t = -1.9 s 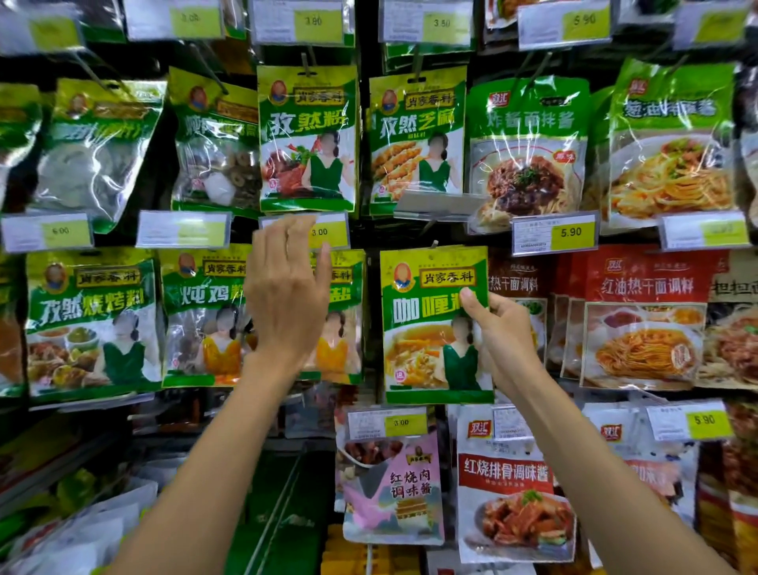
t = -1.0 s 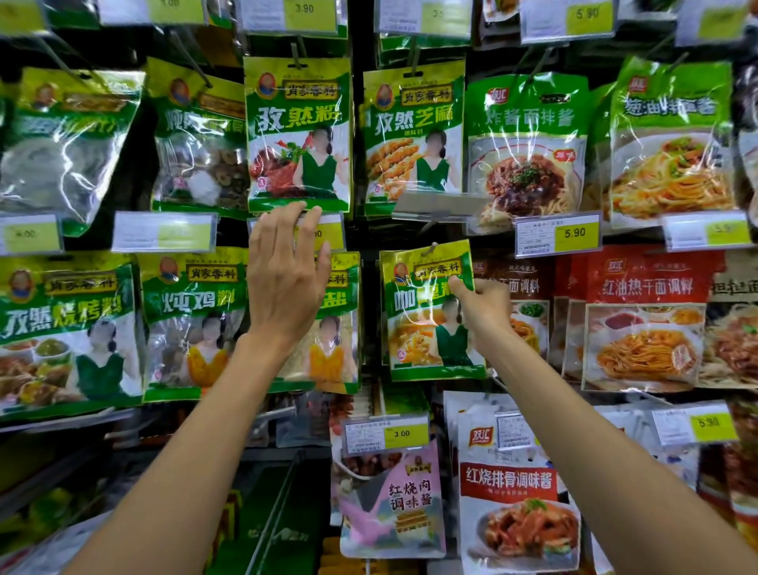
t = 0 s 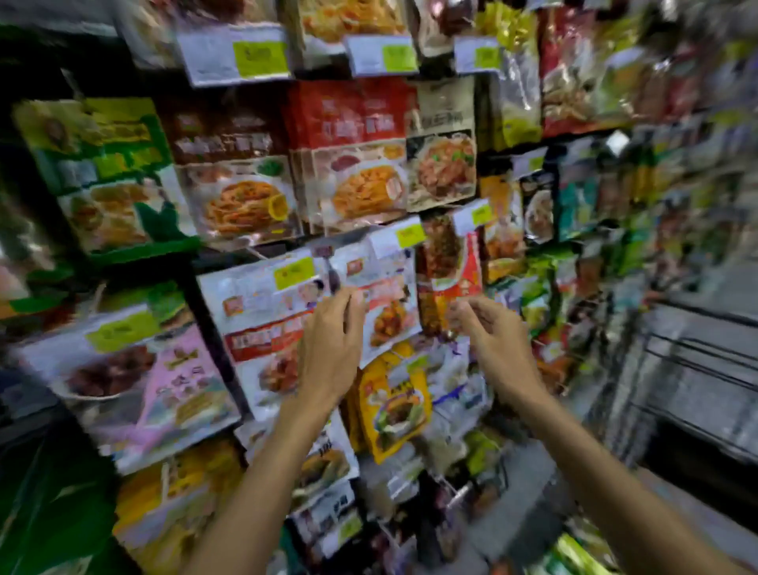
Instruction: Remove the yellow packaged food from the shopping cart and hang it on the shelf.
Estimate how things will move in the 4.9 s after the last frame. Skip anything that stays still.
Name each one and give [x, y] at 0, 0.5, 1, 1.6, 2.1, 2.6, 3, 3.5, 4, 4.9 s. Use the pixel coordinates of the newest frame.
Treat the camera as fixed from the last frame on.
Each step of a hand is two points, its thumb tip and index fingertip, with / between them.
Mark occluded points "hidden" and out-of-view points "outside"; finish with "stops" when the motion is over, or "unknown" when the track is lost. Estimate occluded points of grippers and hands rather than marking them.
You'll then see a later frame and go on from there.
yellow-green curry powder packet: hidden [602, 574] outside outside [574, 467] [344, 256] outside outside outside [24, 199]
yellow-green curry powder packet: hidden outside outside outside [663, 501] [453, 261] [209, 197] [126, 183] [138, 187] hidden
left hand: [363, 293]/[367, 314] [580, 506]/[580, 517] outside/[561, 572] outside [565, 467]/[555, 463] [326, 264]/[321, 263] outside outside outside [5, 196]/outside
right hand: [457, 302]/[445, 317] outside outside outside [672, 515]/[675, 517] [461, 261]/[466, 285] [227, 199]/[248, 221] [131, 179]/[143, 197] [140, 180]/[155, 179] [120, 147]/[127, 205]

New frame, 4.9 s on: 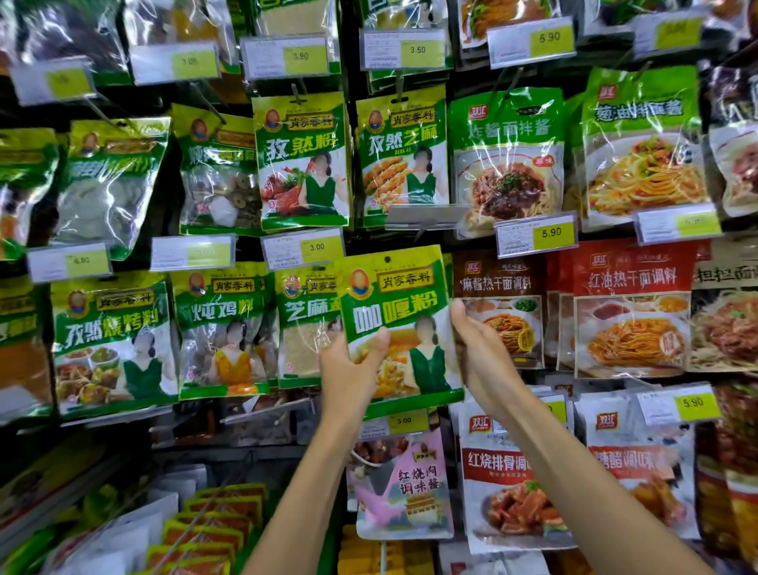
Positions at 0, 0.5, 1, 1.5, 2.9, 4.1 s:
yellow-green curry powder packet: [399, 330] [428, 317] [429, 313] [420, 305] hidden hidden
left hand: [389, 325]/[380, 323] [320, 242]/[307, 219] [320, 249]/[306, 225] [320, 250]/[307, 224] outside outside
right hand: [448, 299]/[430, 329] [447, 303]/[447, 324] [450, 299]/[454, 324] [436, 294]/[445, 302] unknown

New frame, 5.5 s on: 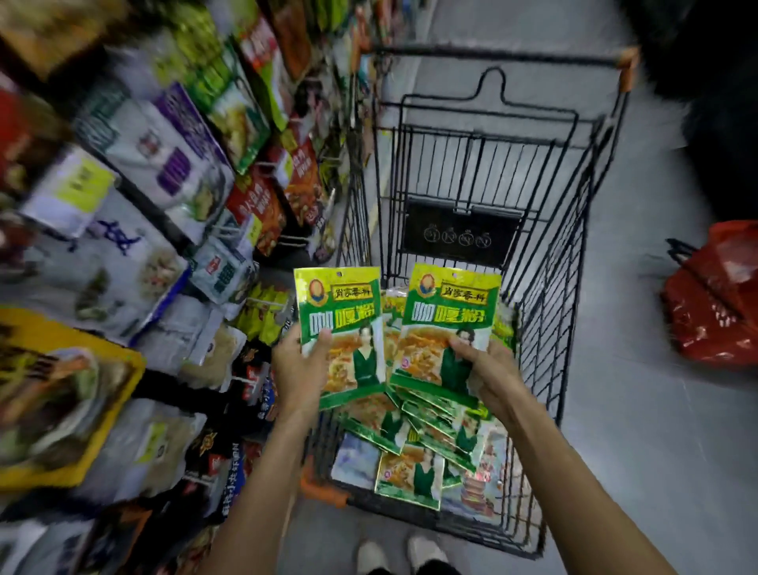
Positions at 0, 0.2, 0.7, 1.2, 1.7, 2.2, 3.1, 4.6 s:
yellow-green curry powder packet: [340, 334] [235, 299] hidden hidden hidden hidden hidden hidden
yellow-green curry powder packet: [444, 334] [385, 272] hidden hidden hidden hidden hidden hidden
left hand: [326, 327]/[327, 325] [206, 287]/[207, 276] unknown
right hand: [444, 334]/[466, 340] [392, 278]/[397, 288] unknown

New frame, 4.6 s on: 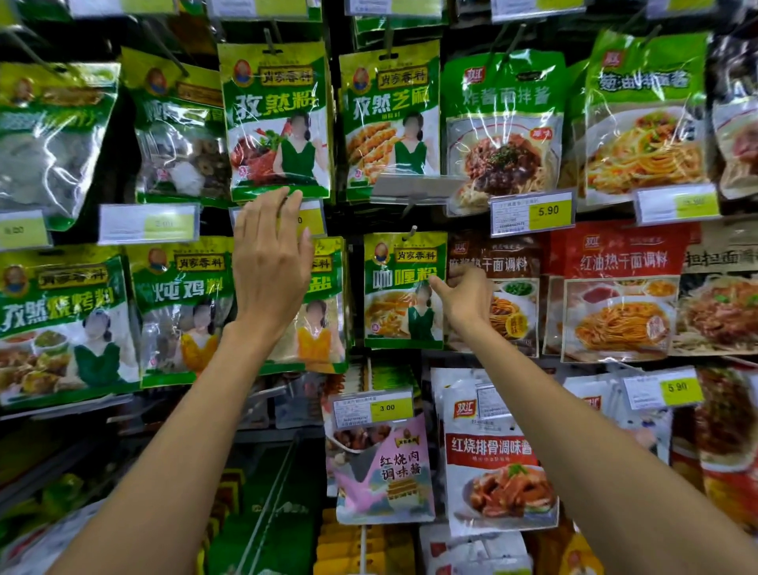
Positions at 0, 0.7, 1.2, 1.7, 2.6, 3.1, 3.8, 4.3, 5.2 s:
yellow-green curry powder packet: [405, 289] hidden hidden hidden hidden hidden hidden [450, 306] hidden
yellow-green curry powder packet: hidden hidden outside outside outside outside outside [547, 436] [286, 328]
yellow-green curry powder packet: hidden hidden hidden hidden hidden hidden outside [745, 481] [417, 296]
left hand: [302, 224]/[290, 193] outside outside outside outside outside outside [558, 418]/[551, 413] [273, 300]/[275, 307]
right hand: [431, 275]/[444, 280] outside unknown

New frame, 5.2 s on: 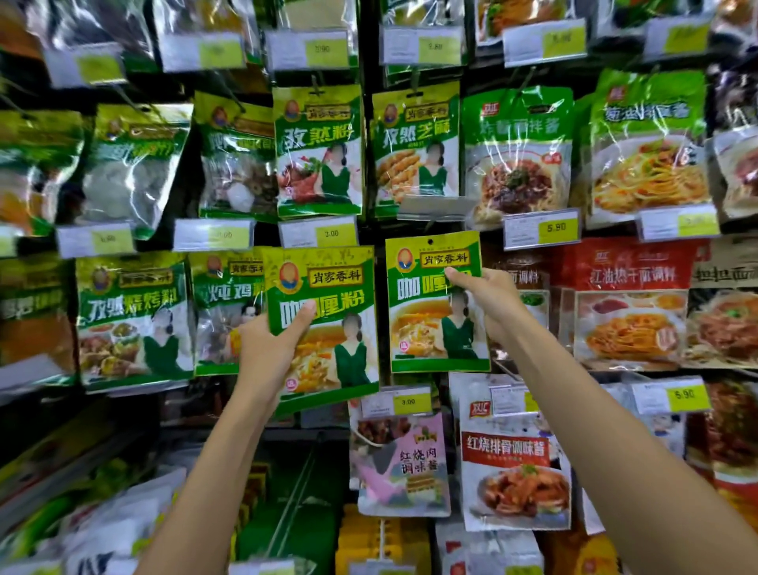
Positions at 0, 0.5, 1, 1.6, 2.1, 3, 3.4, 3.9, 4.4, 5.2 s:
yellow-green curry powder packet: [321, 326] [337, 318] [354, 319] [417, 320] [442, 302] [430, 301] [424, 303] [424, 303] hidden hidden
left hand: [315, 299]/[315, 306] [332, 289]/[317, 313] [350, 292]/[349, 307] [399, 287]/[392, 306] [335, 236]/[325, 212] [333, 236]/[323, 214] [371, 265]/[366, 240] outside outside outside
right hand: [446, 273]/[444, 277] [441, 274]/[451, 278] [457, 279]/[462, 283] [436, 296]/[435, 318] [456, 279]/[461, 298] [442, 280]/[453, 293] [488, 302]/[490, 299] outside unknown

